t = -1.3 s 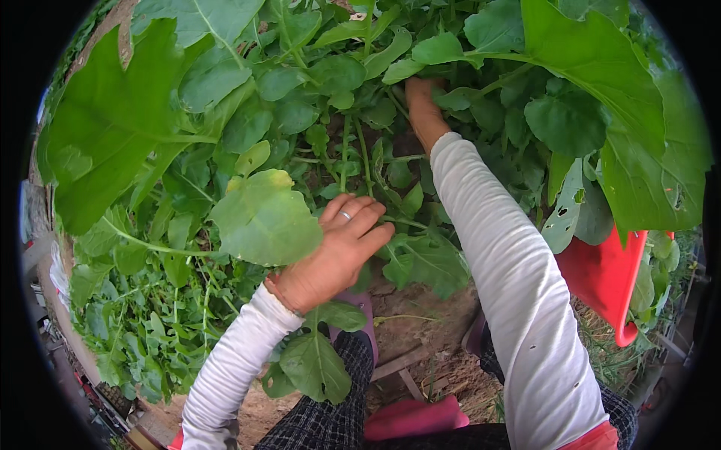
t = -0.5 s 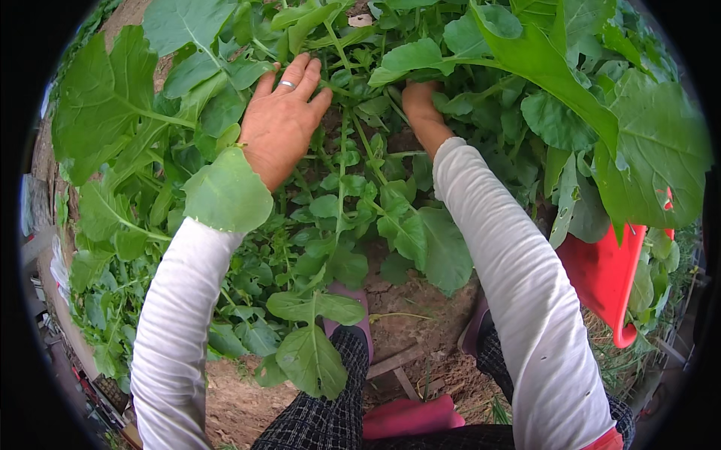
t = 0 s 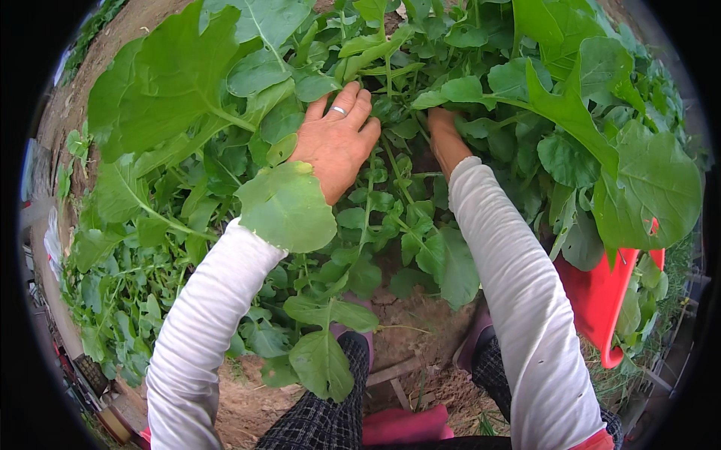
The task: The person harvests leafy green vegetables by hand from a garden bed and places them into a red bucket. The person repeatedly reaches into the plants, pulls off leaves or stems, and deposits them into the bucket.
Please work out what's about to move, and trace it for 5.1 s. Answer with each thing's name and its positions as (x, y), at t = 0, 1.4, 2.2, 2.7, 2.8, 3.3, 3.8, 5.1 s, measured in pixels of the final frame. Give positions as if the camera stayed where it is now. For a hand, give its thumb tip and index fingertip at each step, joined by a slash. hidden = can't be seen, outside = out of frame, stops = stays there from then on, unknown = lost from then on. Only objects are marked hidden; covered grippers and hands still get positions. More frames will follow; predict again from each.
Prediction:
left hand: (343, 148)/(370, 120) (424, 169)/(451, 131) (421, 208)/(444, 181) (416, 231)/(440, 205) (412, 235)/(436, 210) (406, 252)/(431, 225) (398, 264)/(422, 238) (385, 274)/(407, 254)
right hand: (431, 96)/(435, 94) (486, 192)/(469, 169) (434, 108)/(430, 104) (441, 107)/(435, 102) (435, 99)/(428, 92) (417, 87)/(417, 81) (434, 80)/(436, 76) (446, 24)/(442, 26)

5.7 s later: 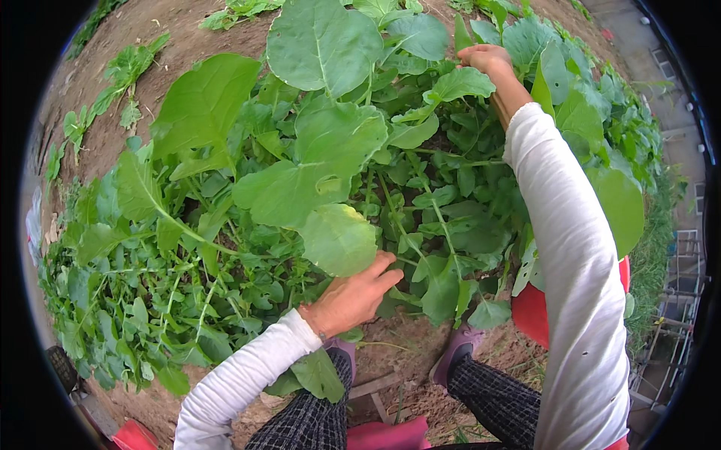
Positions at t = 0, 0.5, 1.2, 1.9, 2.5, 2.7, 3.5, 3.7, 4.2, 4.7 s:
leafy radish plant with thin root: hidden hidden (456, 59) (436, 58) outside hidden hidden hidden (598, 446) hidden
left hand: (373, 294)/(395, 276) (374, 295)/(396, 277) (375, 296)/(395, 279) (366, 298)/(387, 281) (354, 293)/(395, 272) unknown
right hand: (461, 59)/(457, 59) (461, 85)/(459, 78) (455, 87)/(456, 84) (462, 33)/(458, 36) unknown

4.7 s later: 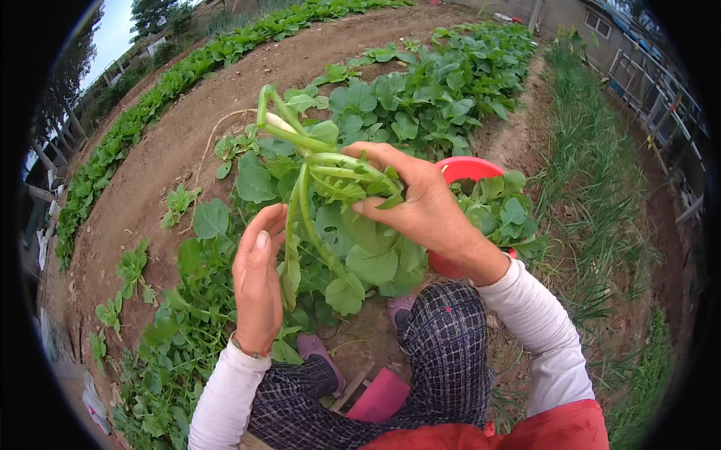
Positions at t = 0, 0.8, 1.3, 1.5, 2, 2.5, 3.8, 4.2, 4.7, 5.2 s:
red plastic bucket: (471, 208) (471, 208) (471, 208) (471, 208) (471, 208) (471, 216) (489, 175) (486, 178) (475, 184) (461, 187)
leafy radish plant with thin root: (344, 197) (468, 211) (463, 215) (458, 214) (461, 216) (469, 220) hidden hidden hidden hidden
left hand: (263, 236)/(274, 204) (281, 266)/(278, 235) (281, 275)/(282, 246) (282, 278)/(285, 249) (273, 282)/(277, 260) (273, 280)/(277, 264) (280, 281)/(284, 263) (266, 278)/(270, 262) (312, 313)/(313, 299) (333, 375)/(326, 350)
right hand: (359, 206)/(352, 153) (463, 242)/(462, 212) (442, 233)/(447, 205) (446, 237)/(449, 203) (470, 265)/(464, 271) (479, 270)/(482, 271) (516, 172)/(506, 179) (518, 175)/(515, 175) (491, 188)/(488, 199) (378, 333)/(381, 329)

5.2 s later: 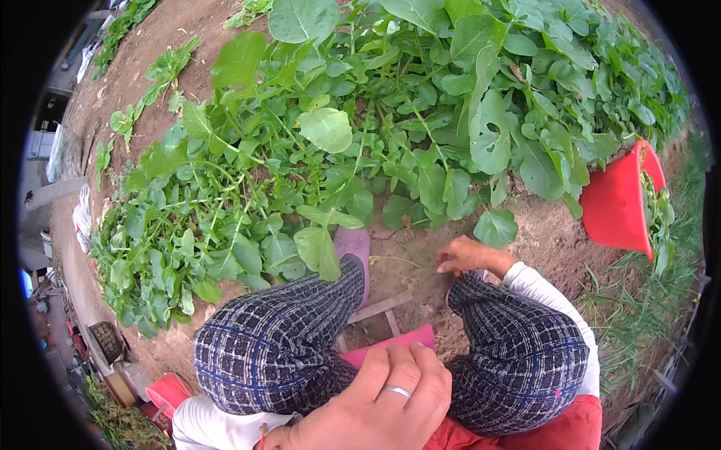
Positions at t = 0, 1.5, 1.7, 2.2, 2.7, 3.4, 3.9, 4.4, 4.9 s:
left hand: (423, 396)/(436, 360) (424, 404)/(446, 374) (421, 406)/(443, 376) (424, 404)/(444, 375) (409, 397)/(431, 367) (400, 386)/(425, 352) (398, 378)/(424, 341) (398, 371)/(424, 338) (399, 371)/(426, 338)
right hand: (439, 272)/(442, 266) (408, 244)/(410, 237) (390, 254)/(397, 243) (395, 253)/(396, 246) (532, 228)/(531, 223) (507, 173)/(508, 162) (497, 176)/(493, 173) (543, 190)/(545, 184) (548, 193)/(550, 190)

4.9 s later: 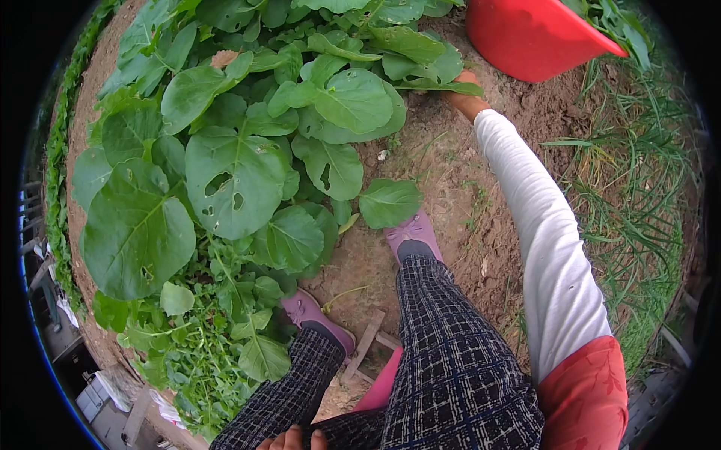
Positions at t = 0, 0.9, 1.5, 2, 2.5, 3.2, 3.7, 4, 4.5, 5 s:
right hand: (443, 78)/(443, 72) (440, 78)/(433, 76) (395, 144)/(394, 142) (501, 177)/(508, 167) (478, 210)/(488, 200) (474, 205)/(481, 204) (480, 199)/(483, 203) (473, 207)/(485, 198) (473, 204)/(480, 198) (474, 204)/(479, 198)

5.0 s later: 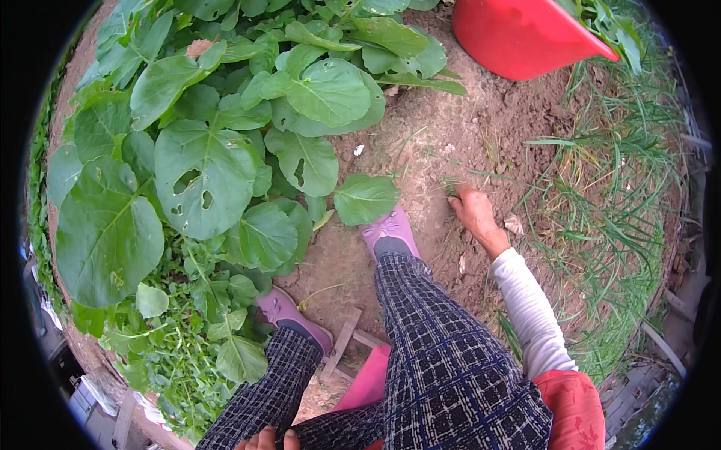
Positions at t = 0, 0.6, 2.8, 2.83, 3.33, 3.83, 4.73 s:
small green weed tuft: (452, 187) (461, 171) (437, 155) (431, 154) (440, 155) stops
right hand: (453, 201)/(457, 195) (451, 176)/(463, 176) (434, 154)/(432, 147) (430, 159)/(426, 150) (457, 179)/(460, 175) (459, 243)/(464, 240) (491, 152)/(499, 150)

